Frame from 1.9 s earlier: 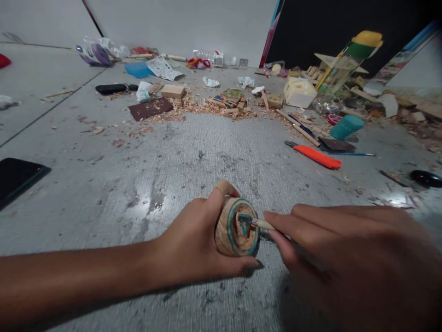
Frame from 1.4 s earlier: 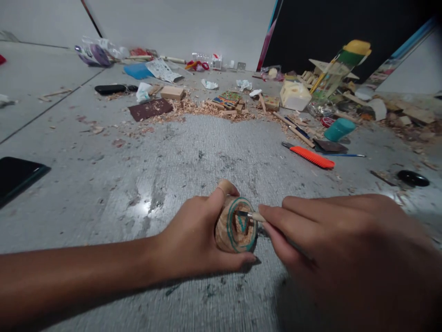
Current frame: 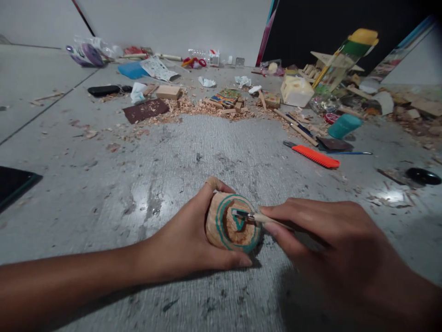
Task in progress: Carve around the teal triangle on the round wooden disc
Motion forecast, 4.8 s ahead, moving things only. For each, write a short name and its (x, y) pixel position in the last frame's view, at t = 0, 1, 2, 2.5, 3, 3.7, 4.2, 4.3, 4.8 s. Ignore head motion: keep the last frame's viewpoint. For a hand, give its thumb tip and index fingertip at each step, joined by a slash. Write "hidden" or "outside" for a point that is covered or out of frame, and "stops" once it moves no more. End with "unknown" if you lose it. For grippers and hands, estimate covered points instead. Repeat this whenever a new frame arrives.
round wooden disc with teal triangle: (234, 222) (233, 232) (232, 230) (229, 229) (230, 228) (232, 238) (227, 233) (228, 232) (233, 234)
wooden-handled carving chisel: (272, 221) (262, 234) (255, 234) (262, 234) (265, 225) (258, 225) (259, 241) (261, 238) (275, 232)
left hand: (256, 269)/(232, 206) (257, 279)/(234, 212) (250, 265)/(232, 209) (254, 272)/(230, 210) (252, 272)/(233, 211) (246, 282)/(236, 214) (246, 274)/(230, 212) (250, 282)/(231, 213) (253, 291)/(234, 210)
right hand: (270, 226)/(257, 223) (294, 251)/(283, 263) (262, 239)/(255, 245) (261, 237)/(249, 233) (271, 229)/(253, 222) (264, 226)/(286, 245) (259, 237)/(253, 241) (262, 237)/(252, 237) (278, 235)/(260, 231)

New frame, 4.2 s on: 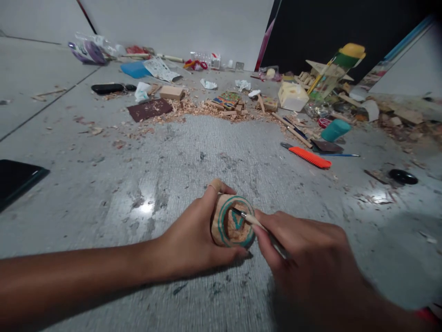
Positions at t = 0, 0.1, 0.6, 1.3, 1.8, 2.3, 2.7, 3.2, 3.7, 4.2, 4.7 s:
round wooden disc with teal triangle: (233, 222) (235, 221) (240, 222) (239, 221) (232, 204) (235, 209) (236, 212) (236, 214) (238, 214) (236, 211) (236, 210)
wooden-handled carving chisel: (262, 229) (264, 227) (276, 220) (270, 210) (251, 203) (262, 204) (262, 205) (261, 218) (267, 194) (263, 201) (261, 197)
left hand: (252, 256)/(235, 204) (256, 261)/(237, 205) (259, 267)/(240, 201) (260, 265)/(241, 203) (255, 234)/(231, 192) (254, 242)/(234, 191) (254, 245)/(239, 194) (256, 247)/(240, 198) (258, 251)/(243, 196) (253, 246)/(238, 194) (250, 246)/(238, 193)
right hand: (262, 224)/(256, 230) (265, 225)/(256, 226) (279, 222)/(264, 219) (269, 209)/(256, 212) (264, 207)/(246, 201) (260, 207)/(244, 199) (261, 210)/(250, 201) (268, 220)/(264, 226) (274, 199)/(259, 193) (267, 204)/(252, 201) (265, 200)/(252, 193)

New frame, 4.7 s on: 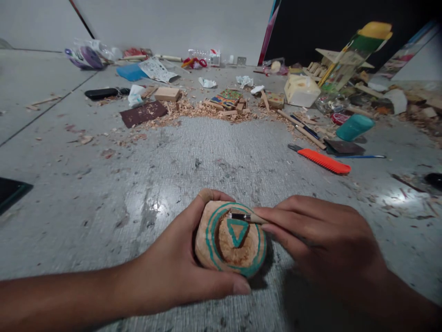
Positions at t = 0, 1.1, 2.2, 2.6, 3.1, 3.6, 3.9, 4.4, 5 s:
round wooden disc with teal triangle: (231, 239) (219, 279) (221, 273) (217, 275) (218, 276) (218, 282) (217, 283) (216, 268) (219, 274)
wooden-handled carving chisel: (264, 220) (264, 255) (258, 247) (265, 247) (261, 254) (246, 248) (261, 258) (261, 244) (255, 253)
left hand: (248, 296)/(234, 215) (240, 229)/(239, 244) (242, 232)/(239, 245) (240, 236)/(247, 244) (240, 237)/(242, 244) (234, 239)/(234, 252) (237, 240)/(240, 252) (234, 223)/(244, 241) (236, 230)/(241, 244)
right hand: (270, 223)/(252, 214) (277, 263)/(283, 264) (278, 242)/(279, 258) (271, 244)/(260, 250) (288, 251)/(283, 267) (278, 261)/(278, 277) (273, 256)/(256, 255) (276, 243)/(266, 243) (280, 258)/(275, 266)

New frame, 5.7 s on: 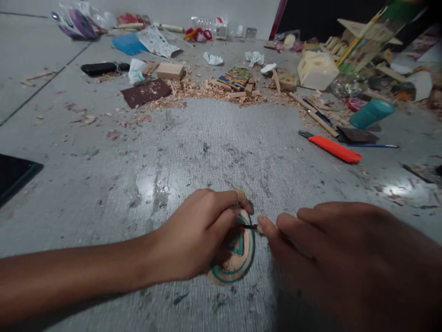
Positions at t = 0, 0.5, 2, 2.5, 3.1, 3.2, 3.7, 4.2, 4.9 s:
round wooden disc with teal triangle: (233, 251) (231, 254) (230, 258) (229, 268) (223, 220) (222, 212) (217, 173) (190, 129) (250, 232)
wooden-handled carving chisel: (262, 229) (273, 227) (271, 231) (262, 246) (277, 194) (278, 191) (282, 198) (284, 198) (312, 214)
left hand: (243, 208)/(249, 225) (238, 213)/(251, 228) (237, 217)/(242, 232) (240, 231)/(241, 242) (209, 170)/(218, 158) (213, 179)/(222, 170) (221, 178)/(225, 175) (194, 147)/(209, 145) (256, 194)/(255, 188)
right hand: (293, 254)/(274, 261) (282, 225)/(270, 228) (275, 233)/(263, 236) (284, 235)/(272, 244) (285, 203)/(274, 196) (284, 196)/(276, 193) (282, 202)/(277, 202) (282, 204)/(277, 202) (300, 218)/(293, 215)

